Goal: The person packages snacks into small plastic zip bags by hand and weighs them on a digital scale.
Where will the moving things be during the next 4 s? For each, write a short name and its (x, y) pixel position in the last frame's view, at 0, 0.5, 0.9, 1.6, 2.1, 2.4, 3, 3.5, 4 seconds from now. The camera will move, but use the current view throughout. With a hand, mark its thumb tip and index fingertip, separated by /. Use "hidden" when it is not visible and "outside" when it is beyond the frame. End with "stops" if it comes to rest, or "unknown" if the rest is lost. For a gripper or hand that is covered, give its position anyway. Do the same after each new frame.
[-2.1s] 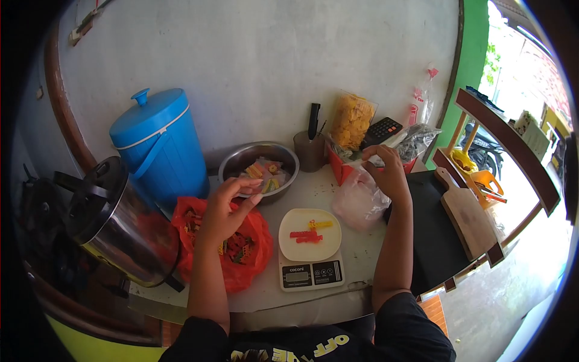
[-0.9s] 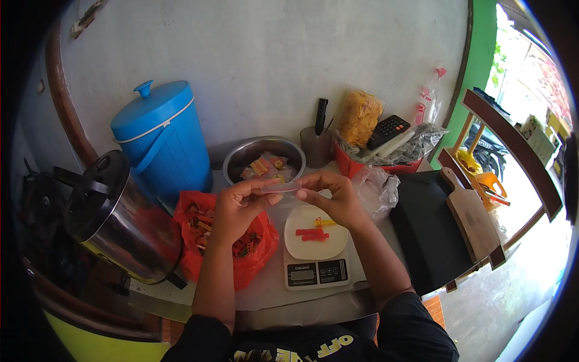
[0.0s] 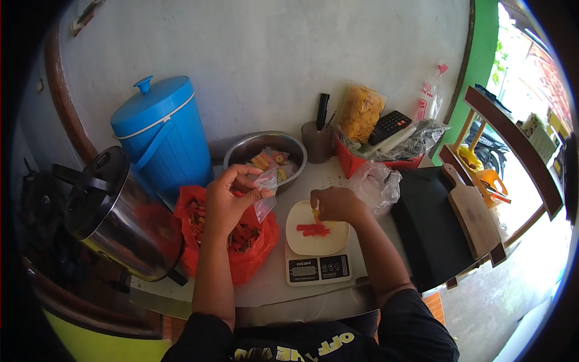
small clear zip bag: (265, 194) (280, 205) (275, 215) (274, 195) (265, 193) (267, 195) (276, 198) (272, 202) (263, 194)
yellow snack stick: (317, 213) (312, 171) (298, 189) (281, 194) (271, 198) (272, 202) (279, 207) (276, 210) (268, 202)
orange snack stick: (317, 220) (317, 220) (317, 220) (316, 220) (316, 220) (306, 200) (302, 178) (268, 208) (261, 199)
left hand: (268, 192)/(257, 174) (285, 208)/(276, 183) (283, 208)/(277, 183) (275, 194)/(267, 178) (262, 180)/(255, 168) (265, 183)/(258, 170) (276, 197)/(269, 174) (277, 195)/(269, 173) (263, 185)/(253, 166)
right hand: (322, 217)/(316, 206) (314, 177)/(317, 154) (304, 189)/(298, 173) (296, 212)/(282, 190) (316, 217)/(314, 206) (311, 209)/(305, 201) (313, 177)/(314, 163) (295, 202)/(291, 192) (307, 229)/(303, 217)

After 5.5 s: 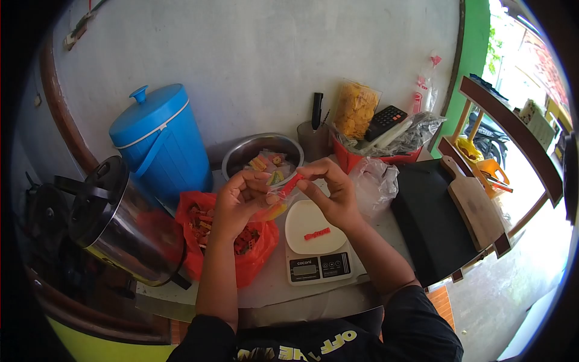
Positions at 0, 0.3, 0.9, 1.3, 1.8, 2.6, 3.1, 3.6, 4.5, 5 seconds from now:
small clear zip bag: (270, 205) (269, 204) (267, 200) (271, 200) (269, 200) (257, 198) (260, 199) (272, 207) (279, 206) (286, 199)
yellow snack stick: (275, 213) (270, 213) (267, 212) (280, 209) (276, 208) (264, 203) (267, 207) (275, 215) (282, 215) (295, 207)
orange snack stick: (267, 212) (262, 212) (260, 209) (274, 207) (270, 207) (259, 203) (261, 207) (271, 214) hidden hidden
red snack stick: (289, 186) (286, 187) (264, 205) (271, 206) (267, 205) (253, 203) (255, 207) (267, 213) hidden hidden
red snack stick: (317, 234) (317, 234) (317, 234) (317, 234) (317, 234) (313, 237) (307, 206) (298, 178) (275, 207) (282, 207)
left hand: (274, 199)/(266, 176) (271, 196)/(262, 175) (267, 191)/(259, 175) (265, 188)/(264, 177) (267, 193)/(262, 178) (258, 187)/(249, 172) (262, 190)/(251, 174) (276, 201)/(266, 178) (274, 194)/(271, 189) (273, 189)/(269, 187)
right hand: (300, 186)/(298, 172) (297, 189)/(297, 176) (284, 206)/(278, 192) (291, 196)/(285, 185) (293, 198)/(291, 175) (315, 241)/(305, 228) (304, 216)/(300, 207) (306, 180)/(302, 171) (292, 196)/(294, 187) (295, 190)/(300, 163)

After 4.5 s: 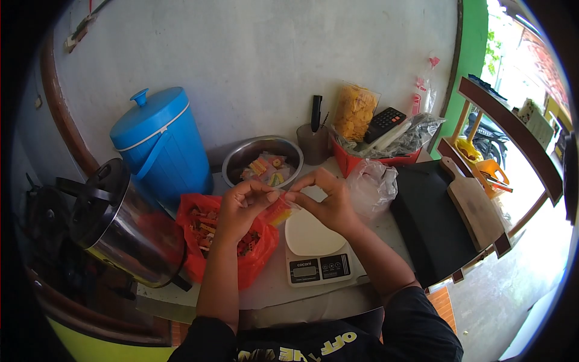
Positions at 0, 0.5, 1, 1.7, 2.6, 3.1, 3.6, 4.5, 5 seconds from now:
small clear zip bag: (278, 207) (285, 200) (285, 202) (288, 206) (280, 205) (291, 187) (253, 182) stops
yellow snack stick: (281, 217) (294, 209) (292, 212) (297, 216) (285, 211) (284, 192) hidden hidden hidden
red snack stick: (274, 209) (281, 209) (281, 212) (286, 215) (274, 210) (269, 192) hidden hidden hidden
small clear zip bag: hidden hidden hidden hidden hidden hidden hidden (378, 167) (390, 158)
left hand: (273, 196)/(271, 191) (273, 191)/(269, 189) (279, 195)/(274, 194) (282, 202)/(277, 202) (271, 201)/(265, 201) (199, 182)/(204, 170) (201, 180)/(202, 166) (216, 183)/(217, 167) (227, 184)/(227, 169)
right hand: (292, 198)/(293, 189) (294, 192)/(299, 166) (291, 198)/(296, 168) (293, 200)/(295, 169) (289, 202)/(295, 198) (293, 187)/(292, 177) (375, 171)/(373, 162) (378, 172)/(376, 165) (388, 155)/(392, 150)

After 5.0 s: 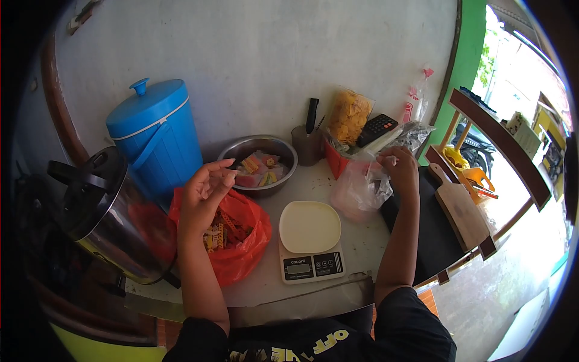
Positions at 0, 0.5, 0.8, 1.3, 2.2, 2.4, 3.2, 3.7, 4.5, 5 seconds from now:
small clear zip bag: (384, 161) (300, 214) (293, 191) (202, 179) (171, 183) (173, 183) (181, 181) (176, 181) (264, 197) (274, 200)
red snack stick: hidden hidden hidden hidden hidden (247, 206) (300, 214) (291, 214) (305, 215) (315, 175)
orange snack stick: hidden hidden hidden hidden hidden (245, 211) (292, 223) stops
yellow snack stick: hidden hidden hidden hidden hidden (239, 213) (320, 233) stops
white snack stick: hidden hidden hidden hidden (217, 231) (239, 206) (301, 237) stops
left hand: (232, 177)/(231, 163) (286, 214)/(285, 200) (280, 204)/(278, 194) (200, 178)/(195, 173) (173, 178)/(167, 172) (174, 178)/(168, 173) (177, 175)/(171, 172) (173, 172)/(167, 163) (266, 191)/(255, 182) (274, 195)/(264, 174)
right hand: (382, 158)/(386, 154) (305, 213)/(301, 191) (308, 196)/(307, 165) (265, 218)/(258, 206) (222, 236)/(213, 224) (238, 220)/(234, 208) (318, 224)/(315, 223) (295, 215)/(294, 207) (316, 221)/(311, 209) (332, 183)/(324, 174)

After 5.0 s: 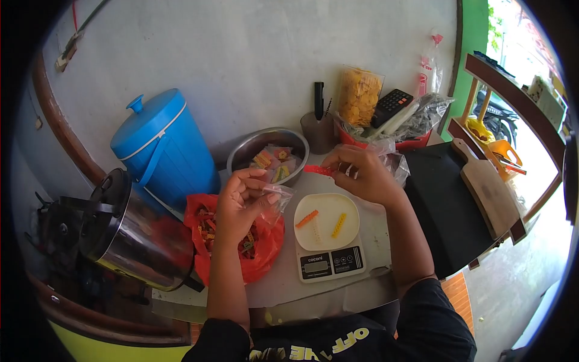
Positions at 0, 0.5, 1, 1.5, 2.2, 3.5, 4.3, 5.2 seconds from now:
small clear zip bag: (276, 202) (276, 205) (284, 206) (286, 208) (256, 202) (286, 206) (262, 198) (278, 205)
red snack stick: (318, 170) (301, 189) (297, 196) (290, 211) (257, 206) (289, 215) (267, 205) (278, 214)
orange snack stick: (307, 219) (307, 219) (307, 219) (307, 219) (299, 213) (294, 197) (259, 203) (273, 212)
yellow snack stick: (338, 225) (338, 225) (338, 225) (338, 225) (338, 225) (338, 225) (338, 226) (303, 185)
left hand: (275, 197)/(262, 175) (277, 204)/(267, 176) (283, 206)/(278, 185) (283, 201)/(279, 192) (260, 193)/(245, 179) (282, 198)/(278, 187) (257, 186)/(248, 177) (281, 202)/(267, 182)
right hand: (338, 177)/(327, 167) (326, 189)/(311, 181) (321, 193)/(306, 185) (310, 204)/(307, 195) (301, 217)/(296, 209) (302, 196)/(305, 181) (349, 221)/(336, 210) (319, 192)/(314, 181)

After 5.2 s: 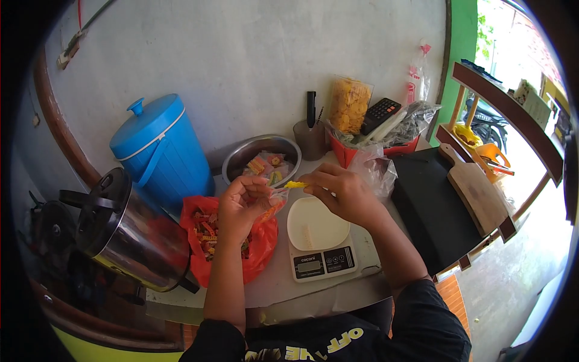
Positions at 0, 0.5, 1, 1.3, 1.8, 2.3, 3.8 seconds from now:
small clear zip bag: (273, 204) (278, 208) (283, 208) (284, 208) (284, 206) (282, 211) (281, 215)
red snack stick: (273, 212) (281, 214) (281, 215) (286, 216) (290, 213) (284, 219) (288, 222)
orange snack stick: (269, 211) (276, 213) (275, 213) (280, 214) (285, 211) (279, 218) (282, 220)
yellow snack stick: (297, 185) (295, 195) (285, 201) (282, 205) (281, 209) (278, 215) (278, 219)
left hand: (276, 201)/(263, 182) (280, 202)/(271, 185) (277, 199)/(272, 186) (279, 200)/(274, 188) (278, 199)/(280, 192) stops
right hand: (312, 191)/(307, 181) (308, 196)/(301, 183) (302, 198)/(302, 187) (296, 200)/(301, 184) (301, 196)/(302, 175) (303, 201)/(301, 182) (297, 205)/(296, 195)

